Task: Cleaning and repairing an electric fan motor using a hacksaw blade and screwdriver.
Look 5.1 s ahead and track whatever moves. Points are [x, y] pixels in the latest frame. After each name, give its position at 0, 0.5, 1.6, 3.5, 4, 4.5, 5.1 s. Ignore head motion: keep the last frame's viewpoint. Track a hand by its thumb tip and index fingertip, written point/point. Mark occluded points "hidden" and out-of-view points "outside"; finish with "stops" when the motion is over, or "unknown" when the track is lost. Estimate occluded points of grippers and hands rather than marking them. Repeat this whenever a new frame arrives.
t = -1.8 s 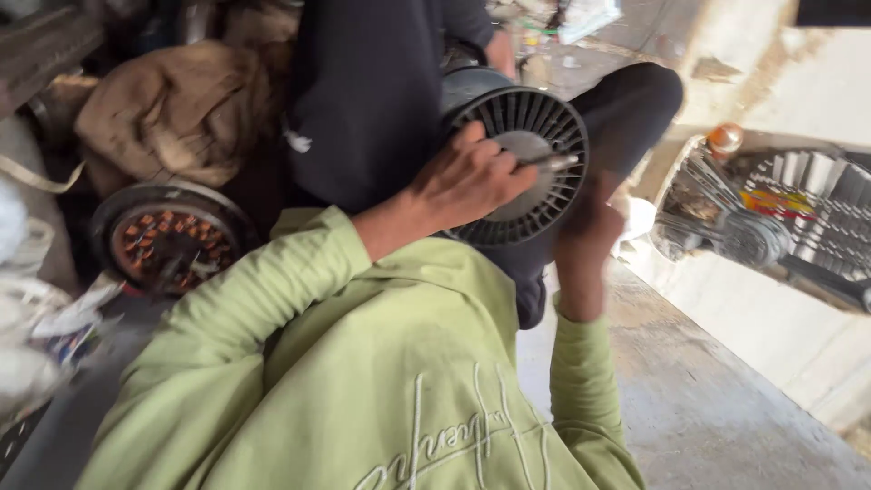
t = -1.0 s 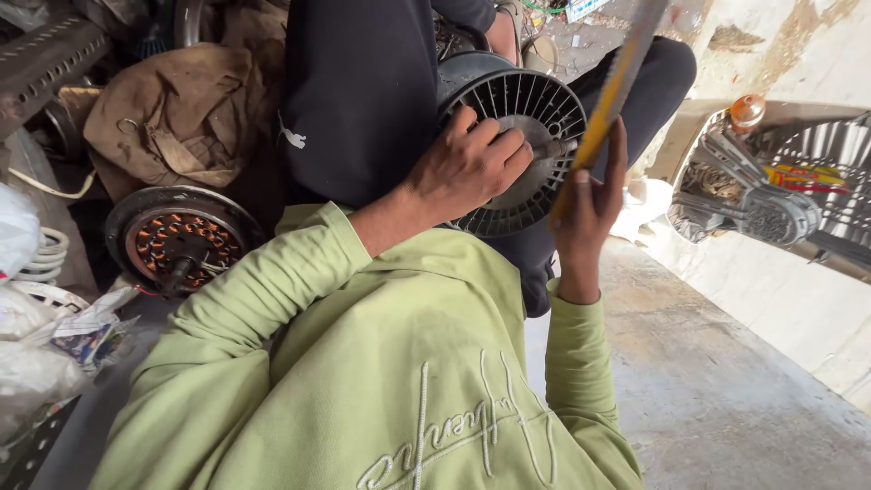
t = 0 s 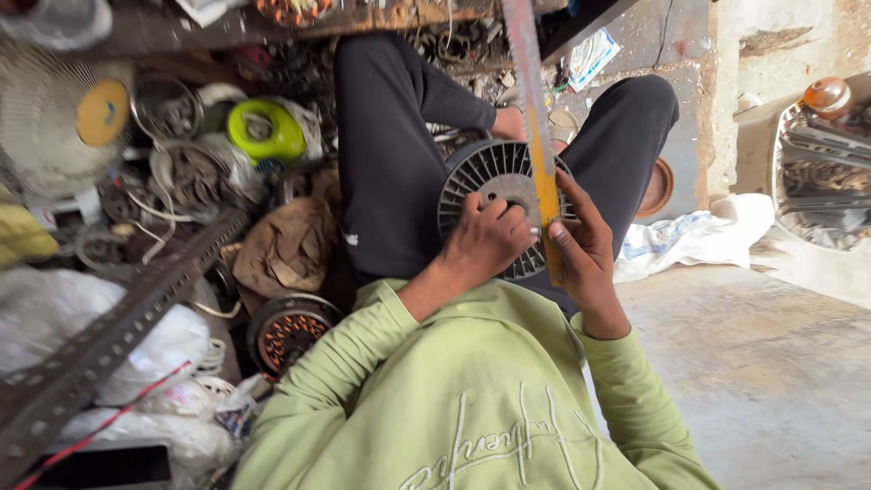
yellow and red hacksaw blade: [536, 129] [638, 119] [547, 268] [483, 237] [465, 230] [500, 160] [514, 248]
steel motor shaft: [528, 229] [511, 217] [456, 196] hidden hidden [333, 209] [461, 210]
left hand: [533, 239]/[519, 236] [522, 230]/[516, 212] [469, 188]/[484, 186] unknown
right hand: [553, 225]/[561, 174] [612, 222]/[636, 157] [510, 197]/[525, 212] [556, 314]/[523, 272] [552, 312]/[527, 274] [540, 256]/[532, 236] [547, 174]/[541, 164]

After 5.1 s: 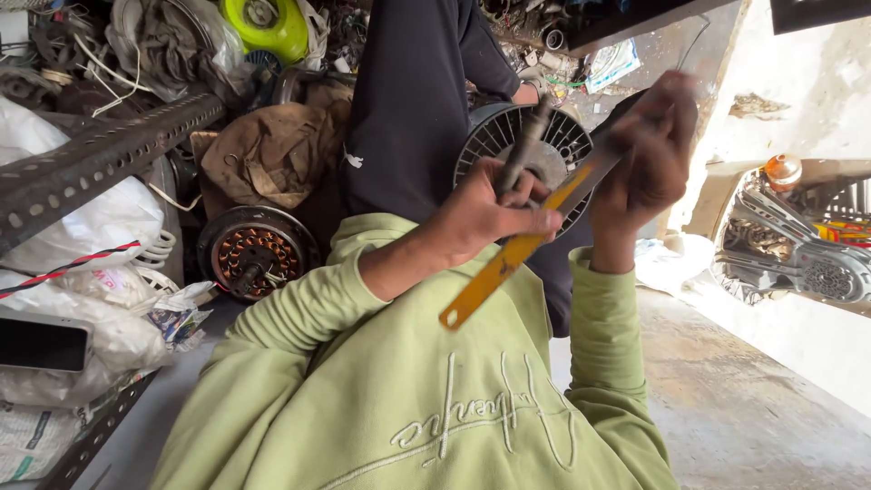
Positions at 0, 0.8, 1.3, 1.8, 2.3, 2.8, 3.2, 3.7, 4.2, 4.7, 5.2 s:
yellow and red hacksaw blade: [558, 204] [570, 140] [561, 154] [549, 162] [554, 163] [534, 147] [524, 144] [544, 178] [552, 202] [582, 204] [580, 187]
steel motor shaft: [523, 147] [492, 138] [486, 128] [480, 113] [476, 118] [420, 85] [390, 74] [442, 82] [477, 109] [517, 146] [543, 168]
left hand: [554, 222]/[496, 209] [542, 194]/[477, 192] [537, 187]/[480, 189] [534, 174]/[475, 177] [538, 185]/[474, 184] [508, 157]/[442, 159] [493, 132]/[427, 147] [520, 147]/[452, 157] [532, 173]/[474, 176] [526, 163]/[511, 147] [547, 178]/[539, 171]
right hand: [623, 136]/[622, 124] [558, 240]/[538, 219] [551, 250]/[531, 239] [538, 257]/[521, 234] [560, 259]/[539, 274] [552, 267]/[528, 280] [533, 266]/[517, 267] [537, 275]/[564, 205] [543, 243]/[570, 178] [573, 228]/[599, 177] [582, 235]/[595, 179]

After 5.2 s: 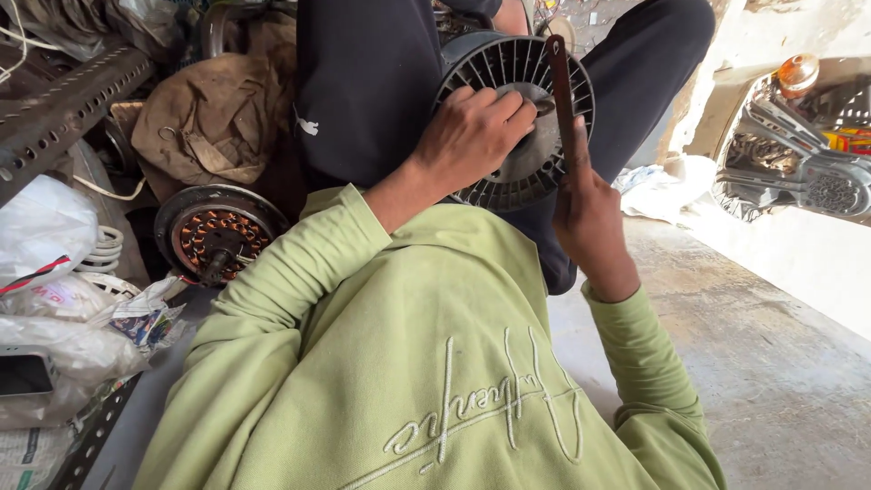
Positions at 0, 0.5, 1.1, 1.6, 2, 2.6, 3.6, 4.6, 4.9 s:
yellow and red hacksaw blade: [568, 129] [594, 136] [589, 123] [553, 99] [635, 164] [559, 133] [562, 103] [547, 103] [560, 110]
left hand: [529, 123]/[519, 116] [519, 114]/[533, 99] [511, 107]/[510, 102] [505, 109]/[504, 113] [514, 106]/[505, 114] [506, 109]/[500, 114] [503, 108]/[497, 115] [500, 112]/[493, 122] [498, 117]/[490, 127]
right hand: [572, 184]/[585, 120] [564, 170]/[572, 119] [554, 153]/[563, 96] [560, 157]/[570, 95] [560, 162]/[574, 106] [554, 162]/[571, 101] [569, 161]/[572, 105] [565, 167]/[570, 95] [541, 163]/[549, 94]

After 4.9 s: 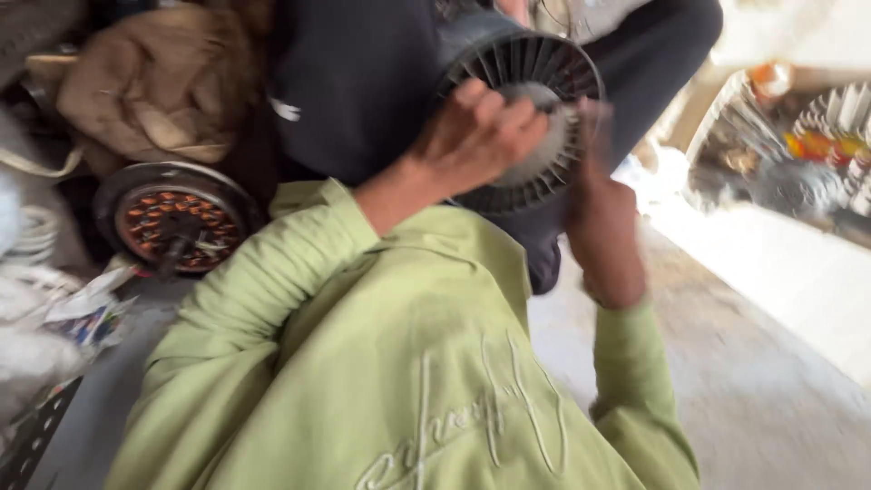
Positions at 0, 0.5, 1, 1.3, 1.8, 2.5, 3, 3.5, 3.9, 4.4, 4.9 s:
yellow and red hacksaw blade: [593, 122] [623, 146] [659, 186] [627, 149] [576, 114] [574, 118] [561, 124] [568, 124] [576, 128] [566, 129] [589, 155]
steel motor shaft: [542, 113] [548, 117] [548, 124] [549, 123] [547, 129] [542, 139] [543, 138] [539, 145] [539, 143] [528, 136] [537, 140]
left hand: [526, 122]/[516, 133] [538, 128]/[540, 121] [534, 128]/[525, 132] [534, 126]/[526, 132] [557, 145]/[532, 143] [555, 156]/[524, 152] [556, 154]/[527, 147] [555, 153]/[530, 147] [555, 151]/[527, 145] [525, 141]/[520, 145] [536, 146]/[524, 146]
right hand: [562, 175]/[586, 103] [560, 174]/[588, 109] [592, 195]/[598, 142] [569, 185]/[591, 126] [582, 199]/[592, 182] [567, 207]/[588, 138] [565, 207]/[589, 139] [566, 206]/[595, 140] [565, 207]/[572, 177] [556, 208]/[591, 149] [552, 200]/[585, 134]

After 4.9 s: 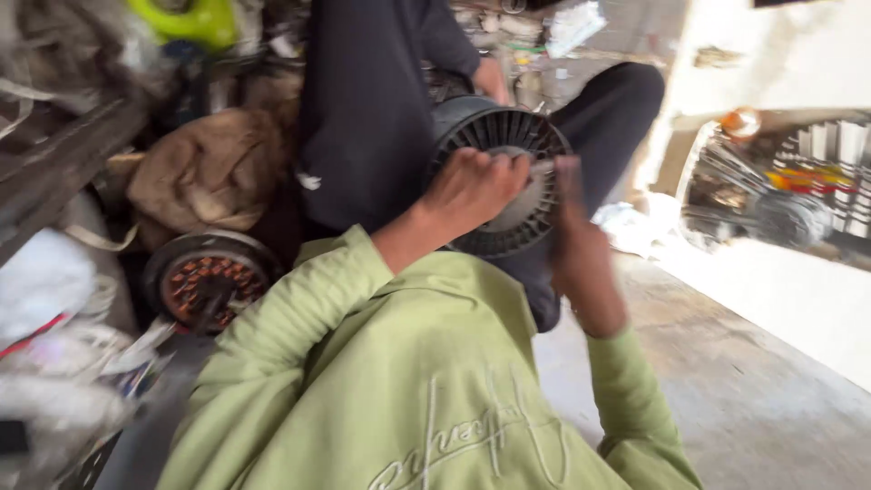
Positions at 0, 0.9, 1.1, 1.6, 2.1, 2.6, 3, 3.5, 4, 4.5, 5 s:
yellow and red hacksaw blade: [568, 177] [543, 150] [547, 140] [548, 142] [567, 174] [594, 161] [534, 137] [540, 127] [537, 121] [584, 157] [604, 165]
steel motor shaft: [520, 169] [510, 168] [511, 164] [510, 162] [516, 168] [517, 155] [501, 153] [502, 155] [503, 148] [511, 151] [509, 154]
left hand: [520, 174]/[510, 175] [506, 168]/[507, 168] [508, 164]/[509, 161] [504, 165]/[511, 165] [504, 179]/[512, 179] [498, 165]/[513, 154] [493, 155]/[495, 156] [500, 156]/[494, 159] stops
right hand: [544, 219]/[560, 160] [553, 213]/[567, 155] [556, 210]/[569, 149] [557, 213]/[574, 149] [547, 216]/[560, 155] [554, 214]/[562, 157] [542, 204]/[557, 161] [541, 196]/[562, 142] [540, 192]/[558, 137] [562, 203]/[559, 171] [549, 212]/[550, 177]

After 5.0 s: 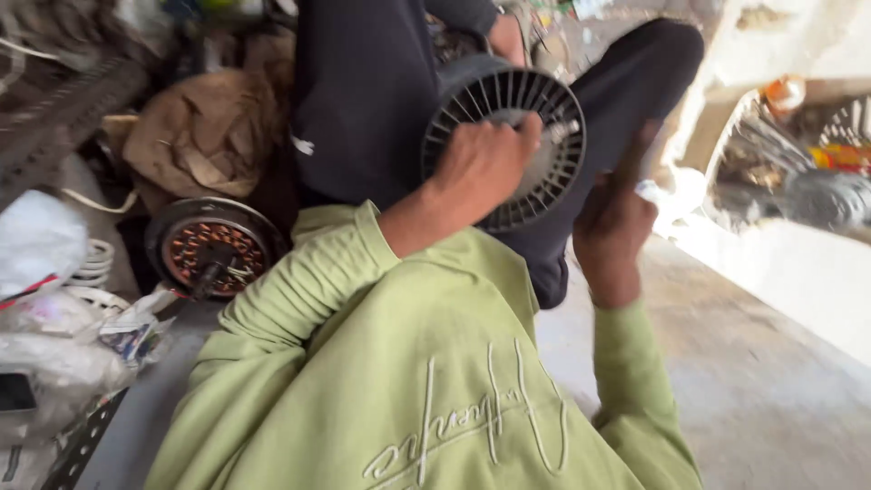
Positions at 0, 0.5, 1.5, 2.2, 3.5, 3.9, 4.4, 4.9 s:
yellow and red hacksaw blade: [637, 150] [692, 131] [623, 152] [683, 105] [565, 109] [671, 131] [630, 137] [609, 127]
left hand: [527, 137]/[518, 133] [523, 136]/[513, 138] [521, 136]/[517, 126] [513, 150]/[529, 121] [518, 138]/[515, 135] [519, 149]/[539, 127] [517, 148]/[534, 126] [510, 145]/[523, 126]
right hand: [571, 198]/[576, 161] [591, 190]/[608, 141] [614, 176]/[652, 133] [606, 187]/[634, 131] [583, 168]/[572, 146] [586, 168]/[599, 124] [561, 178]/[580, 122] [601, 163]/[672, 112]

